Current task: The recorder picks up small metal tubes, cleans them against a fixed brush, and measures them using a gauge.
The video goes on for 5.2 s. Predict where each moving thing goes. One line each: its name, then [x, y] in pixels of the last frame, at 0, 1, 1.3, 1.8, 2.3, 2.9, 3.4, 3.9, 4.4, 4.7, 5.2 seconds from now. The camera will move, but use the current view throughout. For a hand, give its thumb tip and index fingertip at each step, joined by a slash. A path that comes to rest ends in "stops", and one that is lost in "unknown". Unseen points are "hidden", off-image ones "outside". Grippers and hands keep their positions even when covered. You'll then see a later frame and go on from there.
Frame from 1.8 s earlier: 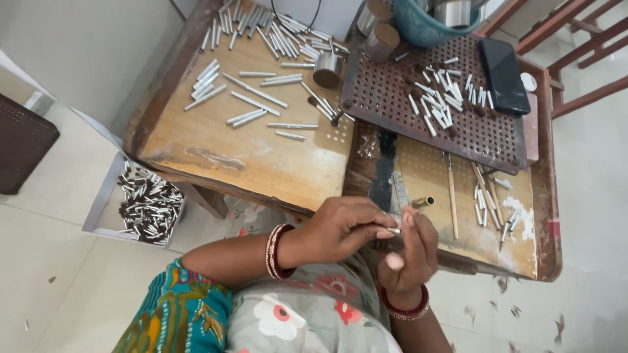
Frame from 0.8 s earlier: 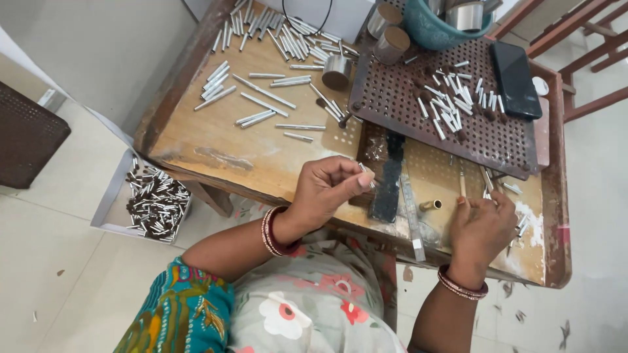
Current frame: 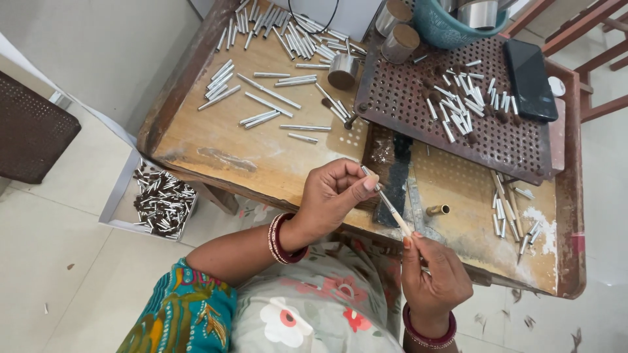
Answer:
small silver metal tube: [371, 177] [402, 238] [399, 242] [396, 236] [435, 264] [429, 268] [400, 227] hidden hidden hidden hidden
wooden-handled tool with metal tip: [402, 223] [487, 198] stops
left hand: [369, 182]/[368, 182] [394, 223]/[395, 226] [390, 218]/[390, 224] [397, 244]/[393, 242] [385, 282]/[378, 269] [403, 265]/[402, 258] [391, 214]/[391, 194] [356, 209]/[368, 176] [354, 181]/[362, 142] [353, 188]/[373, 149] [350, 186]/[349, 158]
right hand: [410, 236]/[419, 235] [401, 250]/[406, 240] [399, 252]/[405, 247] [388, 252]/[398, 253] [438, 271]/[441, 264] [425, 275]/[435, 277] [413, 219]/[417, 217] [412, 195]/[424, 184] [398, 208]/[414, 183] [434, 203]/[421, 160] [367, 195]/[370, 189]

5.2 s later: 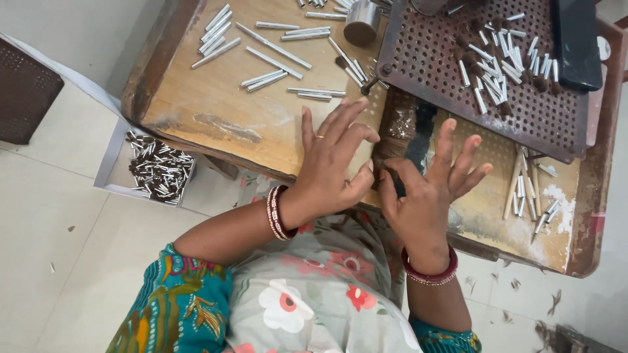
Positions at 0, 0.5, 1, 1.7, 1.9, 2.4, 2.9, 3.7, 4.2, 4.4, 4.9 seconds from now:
hollow brass cylinder: [458, 186] [458, 186] [458, 186] [458, 186] [458, 186] hidden hidden [468, 195] [475, 196] [468, 194] [466, 191]
tuft of brown bristles: hidden [384, 166] [402, 184] [438, 219] [443, 218] [465, 188] hidden hidden hidden hidden hidden
left hand: [369, 162]/[371, 131] [379, 176]/[374, 166] [414, 196]/[397, 195] [425, 207]/[415, 211] [443, 227]/[439, 226] [460, 211]/[493, 165] [455, 186]/[495, 155] [366, 133]/[355, 135] [371, 140]/[364, 135] [371, 141]/[365, 135] [364, 141]/[357, 135]
right hand: [386, 172]/[390, 166] [389, 166]/[395, 167] [419, 199]/[428, 199] [425, 229]/[451, 204] [434, 236]/[443, 216] [478, 187]/[475, 186] [471, 189]/[483, 177] [449, 190]/[467, 186] [457, 192]/[474, 190] [452, 191]/[472, 192] [446, 186]/[464, 191]

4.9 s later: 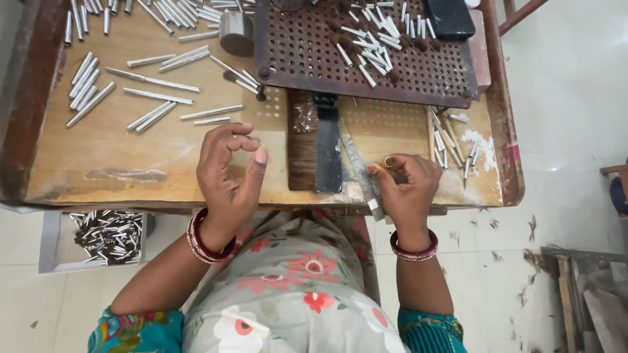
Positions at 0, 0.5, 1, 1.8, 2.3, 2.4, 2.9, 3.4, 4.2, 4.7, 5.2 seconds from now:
small silver metal tube: hidden hidden hidden hidden hidden hidden hidden hidden [336, 195] [338, 202] [340, 209]
tuft of brown bristles: hidden hidden [389, 184] hidden hidden hidden hidden hidden [350, 194] [349, 202] hidden
left hand: [263, 150]/[253, 147] [263, 149]/[253, 146] [349, 184]/[347, 159] [352, 188]/[348, 193] [152, 39]/[157, 34] [161, 38]/[167, 36] [169, 18]/[172, 13] outside [326, 198]/[326, 188] [329, 204]/[331, 194] [328, 212]/[334, 202]
right hand: [368, 165]/[385, 164] [384, 152]/[392, 152] [411, 187]/[406, 184] [368, 193]/[374, 189] [412, 182]/[412, 182] [407, 180]/[409, 179] [399, 185]/[404, 178] [396, 186]/[400, 179] [368, 194]/[360, 188] [359, 203]/[360, 195] [343, 212]/[356, 201]

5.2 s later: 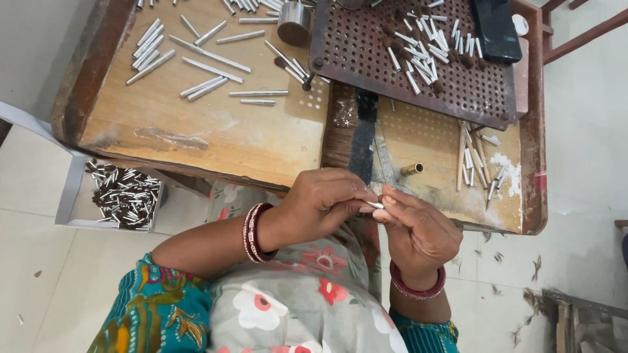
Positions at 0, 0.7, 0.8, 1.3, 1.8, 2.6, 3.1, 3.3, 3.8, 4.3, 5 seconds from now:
small silver metal tube: [375, 205] [372, 204] [374, 203] [353, 172] [325, 122] stops
wooden-handled tool with metal tip: [461, 157] [461, 157] [461, 157] [461, 157] [461, 150] [446, 138] [456, 147] [455, 148] [453, 148] [451, 147] [476, 143]
left hand: [362, 206]/[371, 197] [364, 206]/[368, 197] [365, 208]/[369, 198] [354, 176]/[356, 168] [329, 131]/[329, 128] [329, 137]/[325, 136] stops
right hand: [377, 209]/[391, 200] [374, 263]/[400, 190] [374, 258]/[398, 189] [403, 180]/[412, 173] [458, 154]/[466, 156] [442, 153]/[443, 155] [440, 155]/[437, 166] [438, 156]/[436, 166] [437, 157]/[434, 165] [435, 156]/[433, 165] [466, 153]/[455, 146]

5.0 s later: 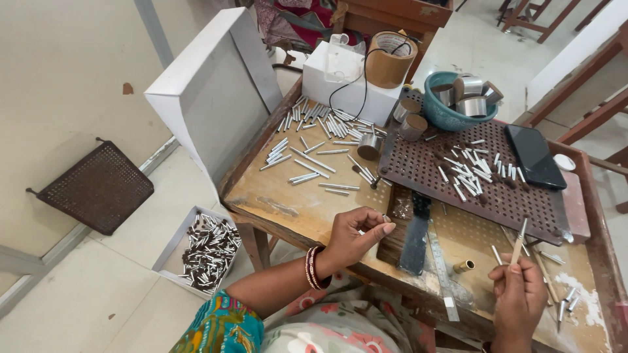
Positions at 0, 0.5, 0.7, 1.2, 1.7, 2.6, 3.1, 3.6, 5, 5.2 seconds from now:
small silver metal tube: [386, 219] [387, 220] [386, 220] [388, 220] [387, 220] [393, 228] [396, 237] [395, 237] [418, 296] [423, 291]
wooden-handled tool with metal tip: [517, 250] [511, 257] [510, 256] [508, 258] [508, 258] [439, 290] [429, 284] [480, 280] [483, 267] [483, 267]
left hand: [388, 226]/[385, 226] [390, 227]/[386, 228] [390, 227]/[385, 228] [389, 227]/[385, 228] [390, 227]/[386, 228] [391, 230]/[394, 231] [397, 239]/[397, 241] [400, 246]/[401, 247] [413, 273]/[415, 277] [420, 292]/[419, 291]
right hand: [515, 264]/[504, 258] [493, 263]/[492, 264] [491, 263]/[490, 264] [490, 262]/[490, 265] [492, 262]/[490, 265] [444, 297]/[451, 289] [437, 292]/[441, 284] [478, 289]/[484, 284] [414, 305]/[419, 301] [413, 302]/[423, 305]

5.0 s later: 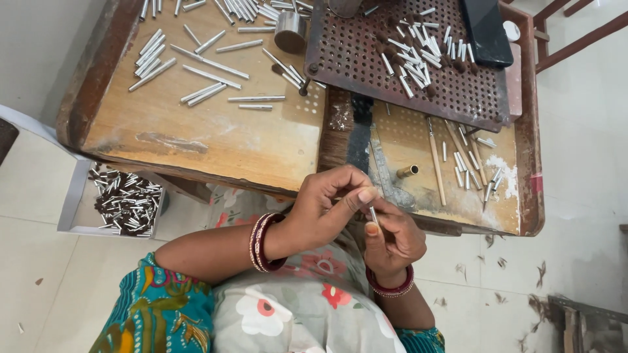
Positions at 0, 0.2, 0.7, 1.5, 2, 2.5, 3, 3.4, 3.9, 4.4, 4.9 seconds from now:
small silver metal tube: [373, 215] [378, 207] [401, 227] [394, 226] [370, 198] hidden hidden hidden hidden hidden hidden
tuft of brown bristles: hidden [381, 196] [406, 213] [392, 216] [372, 190] hidden hidden hidden hidden hidden hidden
tuft of brown bristles: hidden hidden hidden hidden hidden hidden hidden hidden [330, 169] [353, 183] [383, 202]
left hand: [367, 193]/[369, 195] [376, 214]/[374, 211] [380, 236]/[380, 220] [362, 237]/[359, 229] [365, 203]/[365, 198] [331, 177]/[323, 115] [328, 181]/[317, 124] [306, 161]/[301, 128] [325, 178]/[322, 167] [360, 184]/[348, 179] [382, 194]/[374, 194]
right hand: [369, 224]/[373, 215] [367, 218]/[377, 216] [399, 234]/[409, 230] [396, 236]/[400, 233] [363, 221]/[367, 207] [421, 94]/[437, 78] [355, 188]/[361, 180] [330, 170]/[335, 169] [337, 169]/[343, 171] [376, 188]/[387, 194] [418, 200]/[416, 193]

